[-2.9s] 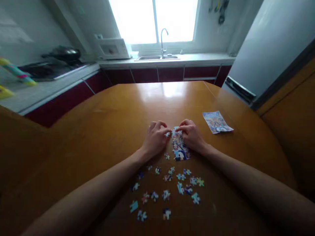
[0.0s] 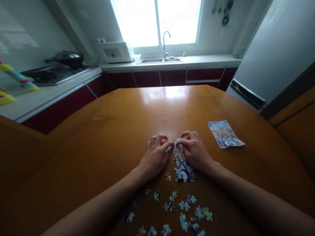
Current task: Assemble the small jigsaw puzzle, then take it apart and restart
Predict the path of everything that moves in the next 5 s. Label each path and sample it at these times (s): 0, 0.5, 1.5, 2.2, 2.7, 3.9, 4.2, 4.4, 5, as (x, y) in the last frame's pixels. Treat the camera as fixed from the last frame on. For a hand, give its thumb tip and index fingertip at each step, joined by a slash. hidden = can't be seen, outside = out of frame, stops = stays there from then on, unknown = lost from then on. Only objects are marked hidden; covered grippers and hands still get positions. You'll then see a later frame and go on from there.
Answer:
light blue puzzle piece: (201, 233) (201, 233) (201, 233) (201, 233) (201, 233) (201, 233) (201, 233) (197, 215) (188, 174)
left hand: (165, 151)/(175, 145) (164, 149)/(174, 144) (164, 146)/(169, 145) (165, 143)/(169, 143) (165, 144)/(169, 143) (166, 146)/(169, 144) (166, 145)/(169, 144) (166, 145)/(169, 145) (175, 154)/(181, 153)
right hand: (183, 145)/(175, 146) (187, 141)/(178, 143) (182, 144)/(175, 139) (180, 146)/(177, 140) (183, 220)/(185, 224) (189, 179)/(189, 187) (203, 214)/(204, 227) outside (199, 211)/(199, 221)

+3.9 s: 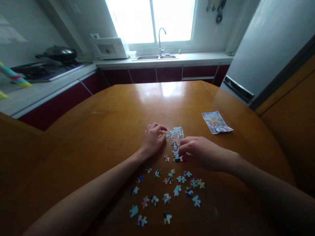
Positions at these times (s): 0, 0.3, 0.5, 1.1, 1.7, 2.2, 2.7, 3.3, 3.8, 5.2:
partly assembled jigsaw puzzle: (178, 141) (178, 141) (178, 141) (178, 141) (184, 154) (184, 153) (184, 153) (184, 153) (184, 153) (186, 150)
light blue puzzle piece: (196, 201) (196, 201) (193, 187) (184, 156) (178, 134) (178, 133) (177, 134) (178, 134) (177, 135) (180, 133)
left hand: (164, 134)/(167, 132) (164, 133)/(167, 132) (164, 133)/(167, 133) (172, 140)/(177, 139) (175, 147)/(182, 144) (174, 145)/(179, 144) (174, 145)/(178, 144) (175, 145)/(179, 142) (170, 141)/(176, 139) (164, 134)/(170, 132)
right hand: (184, 156)/(184, 163) (196, 181)/(196, 190) (199, 198)/(199, 205) (192, 178)/(192, 185) (178, 132)/(177, 133) (178, 131)/(177, 132) (180, 131)/(177, 133) (183, 133)/(178, 136) (182, 132)/(177, 136) (192, 154)/(186, 148)

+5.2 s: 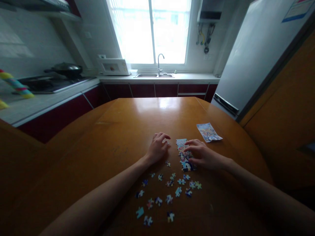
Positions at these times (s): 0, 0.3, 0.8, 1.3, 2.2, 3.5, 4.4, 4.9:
pale blue and white puzzle piece: (178, 191) (178, 191) (178, 191) (178, 191) (177, 192) (177, 141) (176, 146) (174, 148)
left hand: (165, 142)/(170, 140) (163, 142)/(165, 140) (167, 144)/(166, 144) (168, 145)/(166, 145) (166, 140)/(167, 140) (174, 147)/(177, 143) (174, 149)/(176, 149) (173, 148)/(174, 149)
right hand: (190, 159)/(185, 153) (190, 128)/(187, 129) (189, 133)/(186, 132) (188, 134)/(185, 133) (178, 189)/(178, 191) (185, 142)/(178, 143) (179, 146)/(177, 147) (178, 149)/(175, 151)

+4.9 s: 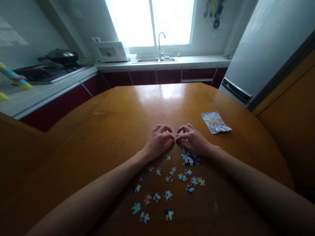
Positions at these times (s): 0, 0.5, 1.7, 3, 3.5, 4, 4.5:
pale blue and white puzzle piece: (175, 140) (172, 138) (177, 132) stops
left hand: (174, 141)/(174, 142) (173, 138)/(172, 138) (174, 139)/(177, 130) (173, 137)/(175, 133) stops
right hand: (179, 142)/(175, 143) (184, 132)/(182, 133) (181, 132)/(177, 133) (181, 133)/(177, 133) (184, 132)/(178, 132) (185, 132)/(178, 130) (184, 134)/(177, 133)

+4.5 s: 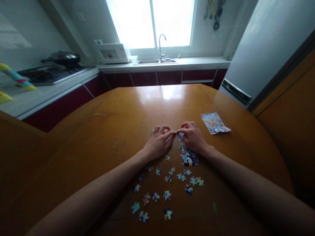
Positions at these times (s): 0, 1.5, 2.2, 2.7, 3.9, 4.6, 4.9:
navy and cream puzzle piece: (168, 214) (168, 214) (168, 214) (168, 214) (180, 144) stops
left hand: (174, 138)/(176, 134) (173, 137)/(174, 134) (173, 138)/(175, 134) (168, 134)/(172, 129) (181, 148)/(179, 143) (179, 144)/(180, 145) (178, 144)/(179, 145)
right hand: (184, 134)/(176, 134) (185, 134)/(177, 134) (184, 131)/(176, 130) (170, 181)/(168, 187) (178, 144)/(180, 145) (194, 166)/(179, 139) (193, 162)/(180, 138)

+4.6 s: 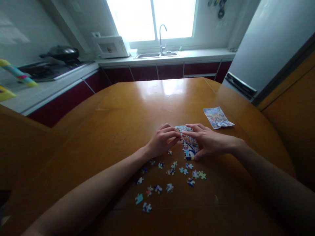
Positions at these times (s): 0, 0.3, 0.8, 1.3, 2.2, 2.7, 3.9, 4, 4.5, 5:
navy and cream puzzle piece: (181, 136) (181, 136) (180, 139) (180, 137) (180, 142) (180, 147) (183, 152) stops
left hand: (180, 139)/(181, 140) (180, 138)/(181, 140) (180, 138)/(178, 139) (181, 140)/(182, 138) (180, 144)/(176, 142) (182, 150)/(178, 146) (181, 153)/(179, 157) (182, 153)/(179, 157) stops
right hand: (196, 160)/(181, 134) (195, 157)/(182, 132) (182, 142)/(182, 143) (180, 138)/(181, 135) (190, 129)/(187, 130) (190, 128)/(187, 129) (191, 149)/(188, 145) (192, 153)/(189, 148) stops

